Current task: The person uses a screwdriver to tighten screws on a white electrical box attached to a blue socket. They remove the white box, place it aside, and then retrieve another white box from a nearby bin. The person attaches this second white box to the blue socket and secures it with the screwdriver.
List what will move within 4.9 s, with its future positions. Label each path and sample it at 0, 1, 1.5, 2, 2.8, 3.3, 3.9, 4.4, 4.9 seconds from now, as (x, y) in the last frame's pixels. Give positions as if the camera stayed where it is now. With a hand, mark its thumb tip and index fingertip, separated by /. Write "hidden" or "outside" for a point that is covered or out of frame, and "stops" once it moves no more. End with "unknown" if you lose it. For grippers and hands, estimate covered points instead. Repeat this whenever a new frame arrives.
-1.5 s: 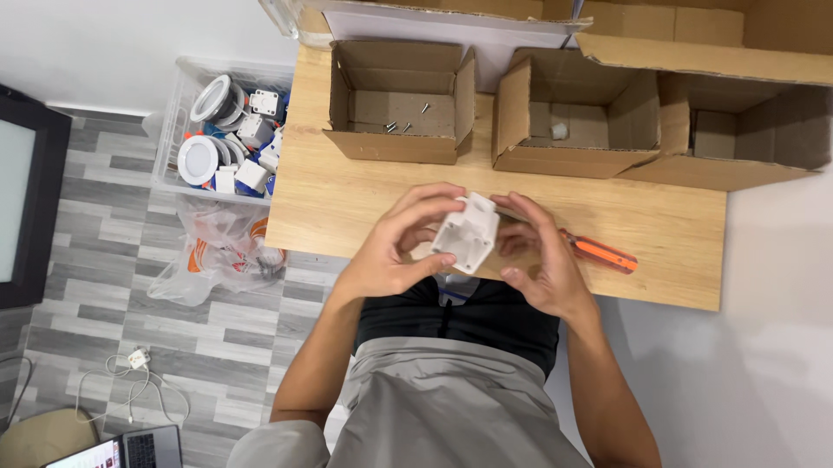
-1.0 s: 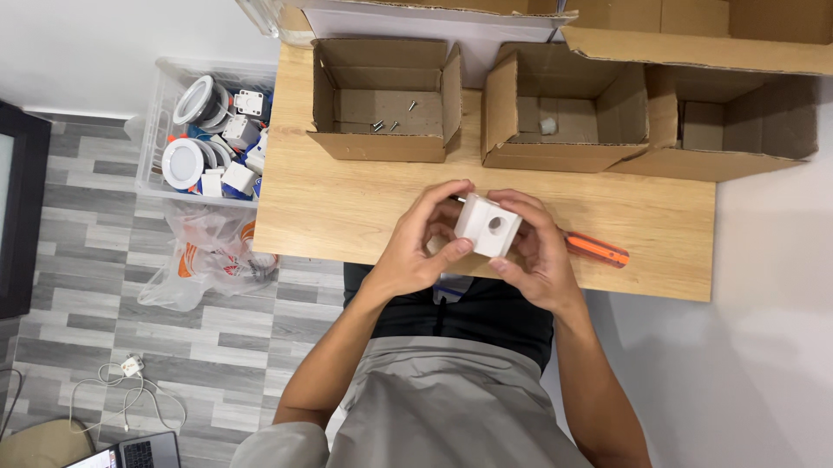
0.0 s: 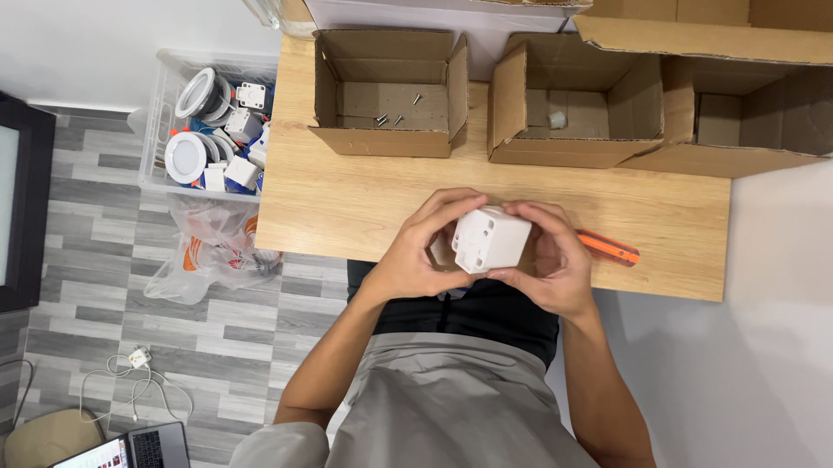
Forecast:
left hand: (485, 275)/(482, 196) (484, 271)/(471, 192) (475, 252)/(471, 191) (476, 258)/(454, 225) (471, 261)/(473, 206) (473, 268)/(475, 204) (483, 267)/(482, 223) (480, 256)/(484, 249) (473, 251)/(476, 203)
right hand: (488, 272)/(521, 206) (495, 260)/(523, 193) (481, 271)/(520, 197) (482, 263)/(510, 205) (512, 251)/(516, 191) (507, 264)/(523, 204) (487, 268)/(530, 217) (477, 274)/(514, 202) (481, 260)/(508, 215)

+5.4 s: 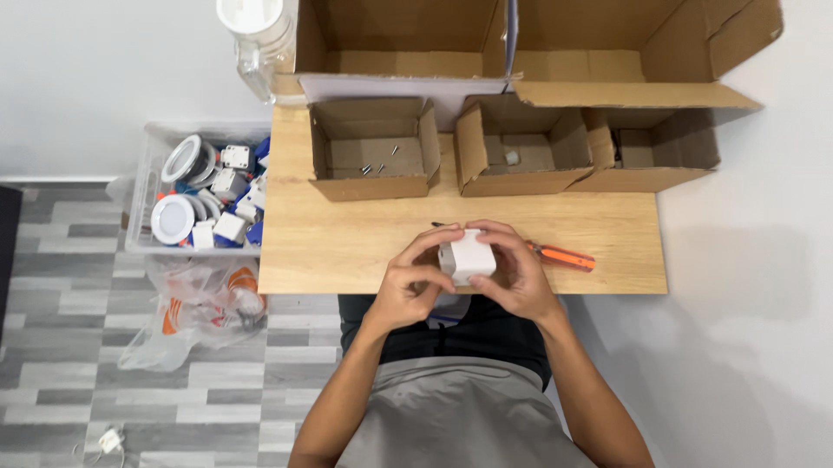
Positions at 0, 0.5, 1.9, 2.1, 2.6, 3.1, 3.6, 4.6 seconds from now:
white hollow electrical box: (467, 256) (493, 230) hidden hidden hidden hidden hidden hidden
white box with blue socket: hidden (249, 196) (249, 196) (249, 196) (249, 196) (236, 189) (222, 181) (470, 260)
left hand: (448, 273)/(457, 289) (437, 253)/(435, 249) (453, 267)/(451, 263) (440, 279)/(439, 273) (202, 189)/(191, 177) (284, 202)/(259, 171) (243, 182)/(214, 171) (479, 287)/(476, 239)
right hand: (467, 278)/(476, 233) (488, 262)/(506, 191) unknown

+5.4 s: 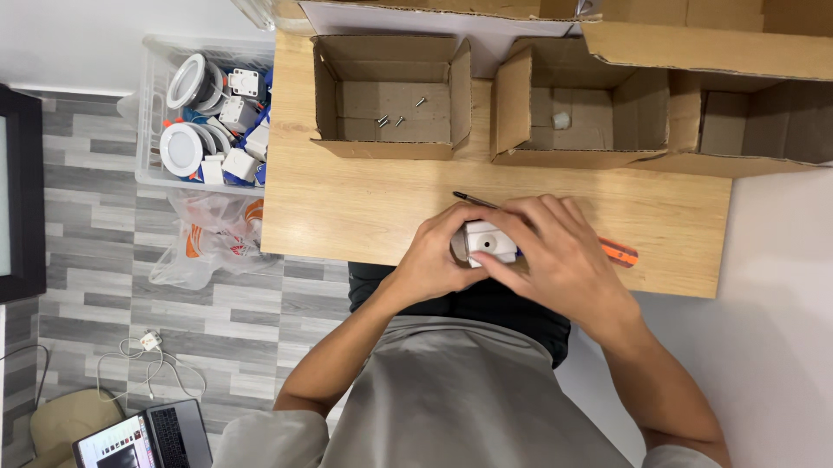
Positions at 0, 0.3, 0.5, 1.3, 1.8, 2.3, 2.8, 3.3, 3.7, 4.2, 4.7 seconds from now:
small white round plug: (487, 243) (489, 243) (490, 244) (487, 235) (514, 221) (547, 204) (547, 200) (574, 195) (576, 182) (600, 145) (581, 95)
right hand: (482, 251)/(486, 223) (487, 251)/(474, 244) (483, 255)/(473, 231) (487, 254)/(472, 239) (496, 249)/(480, 243) (531, 226)/(542, 225) (533, 220)/(549, 216) (548, 208)/(562, 186) (545, 201)/(568, 186) (571, 169)/(579, 159) (612, 159)/(628, 150)

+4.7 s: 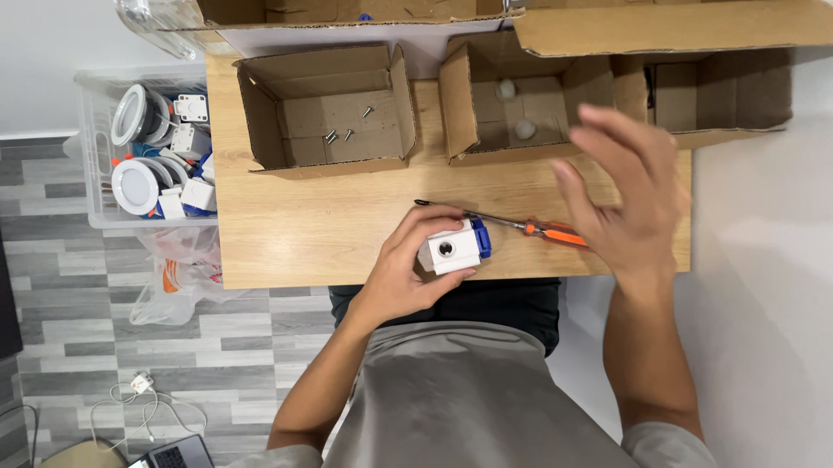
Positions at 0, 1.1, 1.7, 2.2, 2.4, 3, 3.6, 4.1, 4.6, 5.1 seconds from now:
white box with blue socket: (458, 246) (437, 243) (439, 245) (437, 250) stops
orange-handled screwdriver: (526, 226) (600, 230) (593, 230) (590, 233) (585, 238) (586, 231) (581, 237) (580, 235) (588, 235) (581, 236)
right hand: (561, 156)/(575, 146) (666, 234)/(671, 227) (658, 226)/(665, 220) (647, 212)/(650, 231) (641, 209)/(650, 244) (625, 244)/(638, 250) (624, 240)/(629, 226) (629, 232)/(618, 216) (630, 248)/(647, 234) (641, 234)/(625, 215)

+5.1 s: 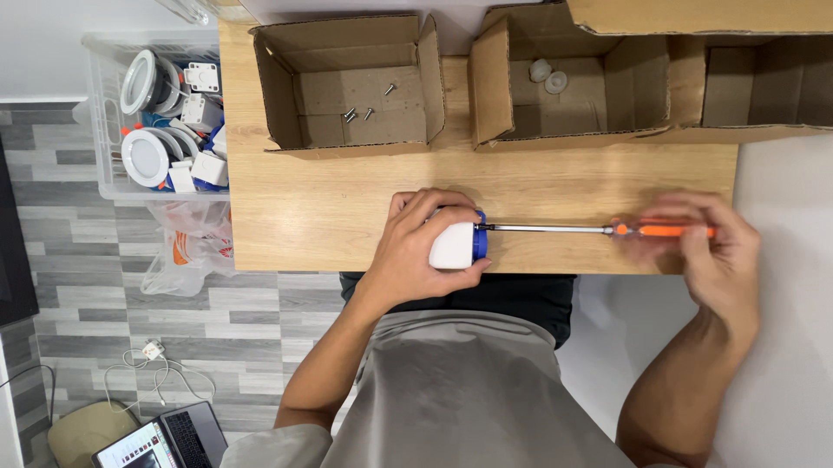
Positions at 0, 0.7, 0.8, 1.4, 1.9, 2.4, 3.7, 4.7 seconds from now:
orange-handled screwdriver: (614, 230) (620, 223) (617, 222) (622, 223) (620, 224) (617, 221) (636, 216) (655, 239)
small metal screw: (479, 226) (478, 226) (479, 226) (479, 226) (480, 224) (479, 225) (479, 214) (333, 75)
left hand: (489, 261)/(479, 218) (490, 262)/(478, 219) (489, 261)/(478, 219) (489, 262)/(478, 219) (489, 261)/(478, 218) (488, 261)/(478, 218) (466, 211)/(470, 212) (492, 266)/(490, 236)
right hand: (681, 231)/(662, 209) (656, 240)/(691, 206) (680, 230)/(672, 192) (669, 238)/(703, 218) (682, 210)/(676, 208) (680, 222)/(668, 189) (681, 239)/(723, 235) (737, 234)/(729, 233)

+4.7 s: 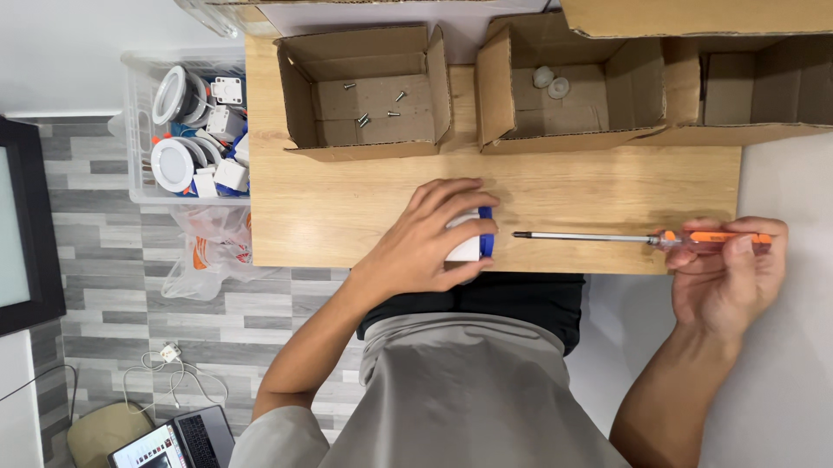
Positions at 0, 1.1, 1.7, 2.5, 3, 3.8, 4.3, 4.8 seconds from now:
orange-handled screwdriver: (657, 239) (617, 238) (618, 236) (617, 234) (615, 239) stops
left hand: (494, 260)/(492, 232) (488, 236)/(488, 225) (484, 236)/(485, 226) (478, 232)/(490, 225) (477, 231)/(492, 224) (477, 233)/(489, 225) stops
right hand: (738, 233)/(731, 233) (687, 220)/(687, 239) (658, 250)/(678, 251) (654, 250)/(683, 234) (665, 232)/(663, 226) (661, 238)/(655, 230) (648, 263)/(675, 232) (659, 245)/(670, 231)

